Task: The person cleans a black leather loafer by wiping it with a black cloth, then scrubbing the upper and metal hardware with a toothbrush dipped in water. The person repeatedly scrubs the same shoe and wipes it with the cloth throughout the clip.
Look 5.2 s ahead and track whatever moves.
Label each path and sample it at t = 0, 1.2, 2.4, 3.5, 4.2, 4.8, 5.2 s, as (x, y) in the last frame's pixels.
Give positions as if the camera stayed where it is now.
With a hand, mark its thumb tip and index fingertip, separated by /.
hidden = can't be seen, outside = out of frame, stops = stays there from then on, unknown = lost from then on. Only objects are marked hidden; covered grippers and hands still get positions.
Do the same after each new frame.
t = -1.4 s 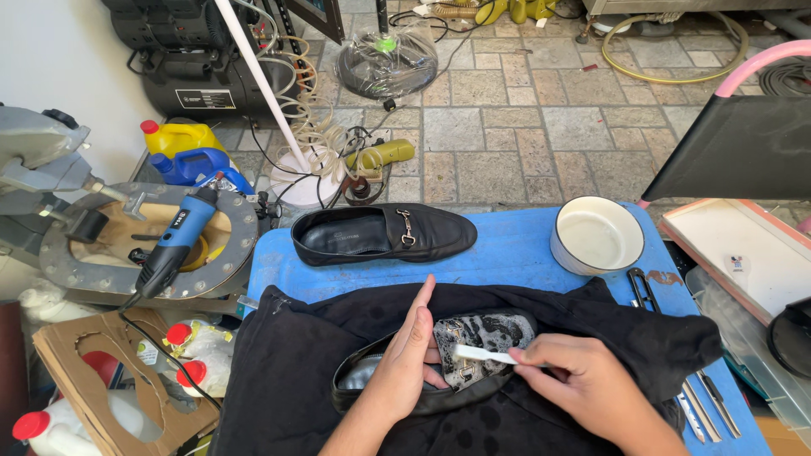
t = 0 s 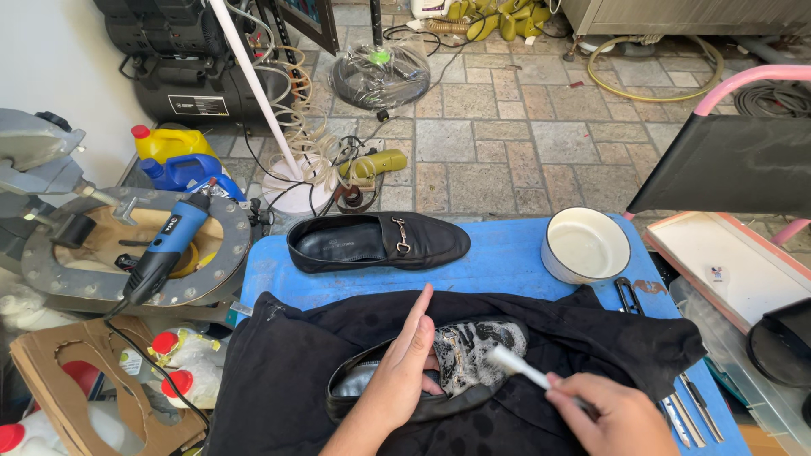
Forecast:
black leather loafer with metal horsebit: (441, 370) (422, 366) (423, 358) (425, 354) (429, 344) stops
white toothbrush: (537, 377) (496, 330) (474, 350) (498, 346) (513, 346) (496, 336) (493, 342)
left hand: (423, 316)/(426, 290) (405, 345)/(407, 303) (405, 349)/(408, 306) (405, 346)/(405, 303) (406, 341)/(407, 301) stops
right hand: (546, 397)/(550, 387) (508, 345)/(517, 340) (487, 360)/(492, 350) (513, 355)/(509, 342) (520, 354)/(525, 350) (517, 351)/(520, 344) (509, 350)/(508, 346)

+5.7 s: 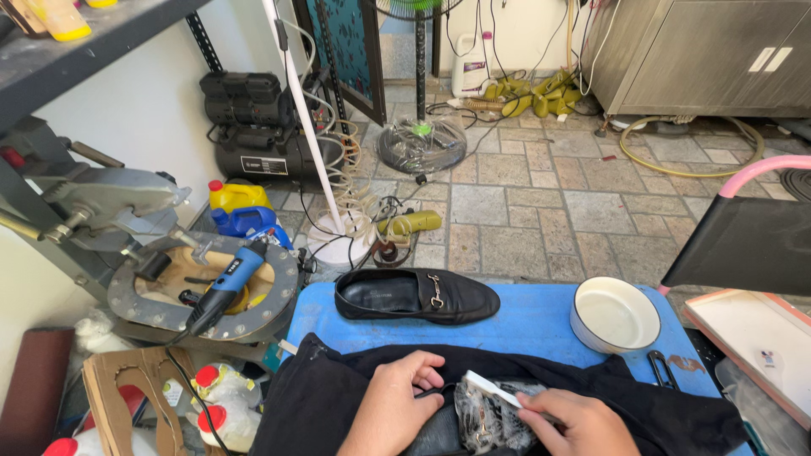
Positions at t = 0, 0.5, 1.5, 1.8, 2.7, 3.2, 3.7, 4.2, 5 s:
black leather loafer with metal horsebit: (456, 422) (455, 422) (462, 426) (466, 425) (490, 438) (466, 432) outside outside (469, 434)
white toothbrush: (512, 399) (523, 436) (531, 445) (574, 440) outside outside stops
black cloth: (484, 367) (484, 367) (484, 367) (484, 367) (484, 367) outside (489, 430) (490, 426) outside
left hand: (440, 402)/(442, 364) (439, 399)/(440, 363) (444, 403)/(446, 360) (447, 405)/(450, 362) (484, 414)/(467, 378) (446, 378)/(457, 360) (423, 362)/(463, 358) (415, 355)/(457, 355) (414, 354)/(452, 354)
right hand: (527, 419)/(526, 403) (531, 447)/(531, 433) outside/(543, 440) outside/(588, 437) outside outside/(789, 449) (509, 438)/(494, 398) (504, 447)/(488, 381) outside/(558, 438)

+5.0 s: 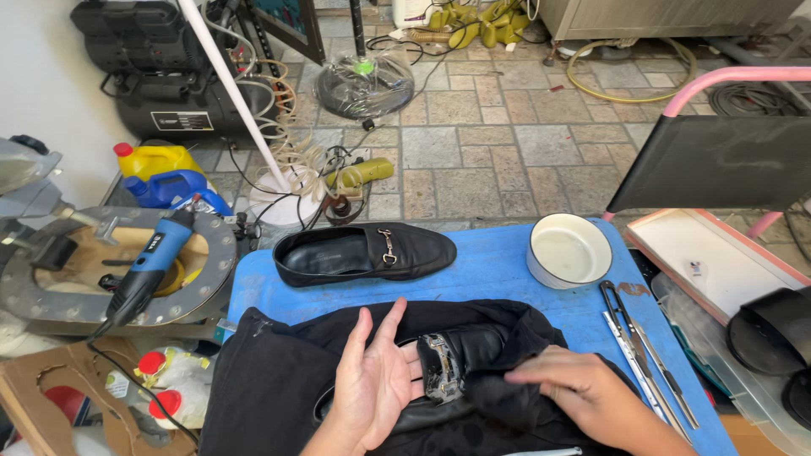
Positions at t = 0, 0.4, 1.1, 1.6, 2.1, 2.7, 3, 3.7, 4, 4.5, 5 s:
black leather loafer with metal horsebit: (426, 380) (432, 385) (434, 383) (433, 378) (433, 375) (432, 395) (430, 398) (426, 375) stops
black cloth: (488, 399) (505, 410) (481, 432) (504, 413) (498, 414) (457, 430) (453, 434) (447, 433) stops
left hand: (361, 310)/(405, 302) (373, 316)/(415, 301) (377, 313)/(415, 302) (377, 314)/(417, 302) (376, 314)/(415, 298) (395, 329)/(419, 305) (381, 321)/(408, 298) (347, 310)/(414, 293) (353, 315)/(405, 299) (400, 332)/(423, 305) (393, 336)/(424, 306)
right hand: (543, 389)/(513, 370) (552, 333)/(541, 304) (501, 422)/(481, 409) (545, 332)/(537, 312) (535, 359)/(518, 335) (444, 344)/(436, 316) (449, 366)/(428, 337) (465, 386)/(448, 389) (463, 403)/(457, 405) (468, 404)/(444, 393) (471, 416)/(463, 404)

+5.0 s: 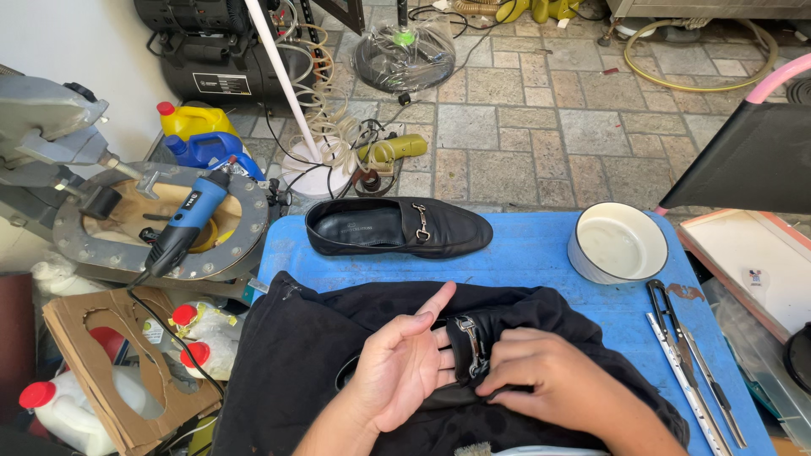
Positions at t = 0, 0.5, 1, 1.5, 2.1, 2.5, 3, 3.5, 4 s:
black leather loafer with metal horsebit: (456, 361) (456, 360) (452, 361) (454, 361) (448, 348) (449, 347) (436, 355) (445, 359) (474, 354)
black cloth: (463, 421) (469, 418) (468, 418) (470, 419) (466, 417) (465, 419) (505, 393) (520, 398) (514, 399)
left hand: (424, 314)/(455, 286) (448, 329)/(460, 290) (429, 315)/(446, 285) (451, 321)/(449, 290) (479, 353)/(478, 298) (476, 350)/(471, 293) (537, 424)/(465, 300) (512, 421)/(481, 334) (514, 421)/(444, 289)
right hand: (498, 405)/(491, 392) (499, 371)/(498, 358) (494, 366)/(484, 345) (522, 384)/(520, 367) (497, 395)/(502, 376) (498, 389)/(505, 374) (529, 329)/(519, 293) (534, 321)/(517, 307) (536, 327)/(522, 310)

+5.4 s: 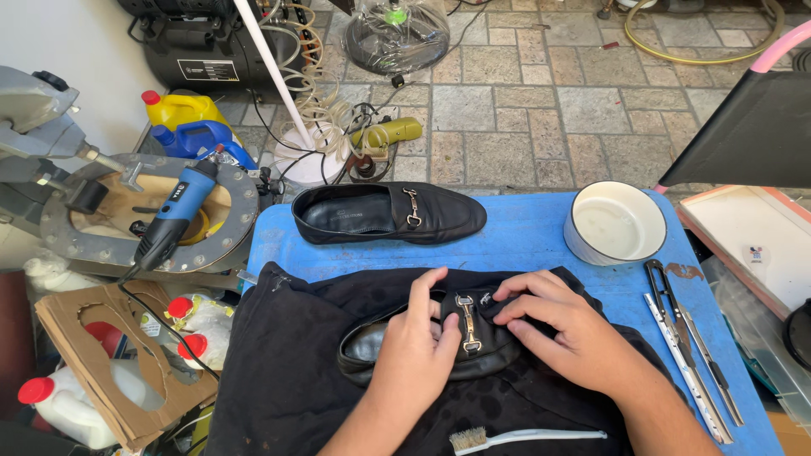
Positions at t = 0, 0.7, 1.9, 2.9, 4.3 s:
left hand: (456, 323)/(443, 273) (455, 321)/(454, 316) (455, 326)/(461, 323) (456, 345)/(441, 338) (454, 367)/(444, 339)
right hand: (515, 328)/(506, 320) (567, 277)/(579, 260) (500, 348)/(485, 337) (495, 333)/(486, 319) (493, 358)/(488, 333)

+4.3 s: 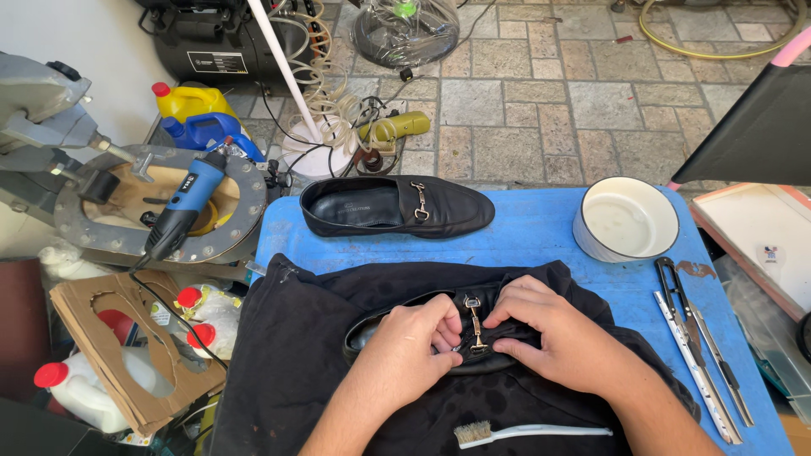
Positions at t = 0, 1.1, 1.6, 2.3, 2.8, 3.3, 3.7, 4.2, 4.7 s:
black leather loafer with metal horsebit: (464, 331) (458, 331) (455, 330) (455, 331) (453, 330) (453, 323) (454, 320) (448, 327) (449, 329)
left hand: (459, 362)/(449, 333) (452, 319)/(439, 310) (449, 322)/(442, 309) (449, 326)/(442, 315) (449, 305)/(434, 302) (487, 349)/(465, 323) (486, 334)/(464, 330) (466, 326)/(463, 315) (435, 298)/(432, 292)
right hand: (498, 353)/(494, 329) (512, 330)/(491, 314) (492, 344)/(480, 334) (498, 348)/(482, 340) (494, 342)/(479, 328) (504, 329)/(504, 304) (509, 337)/(503, 313) (479, 330)/(485, 311) (468, 311)/(483, 298)

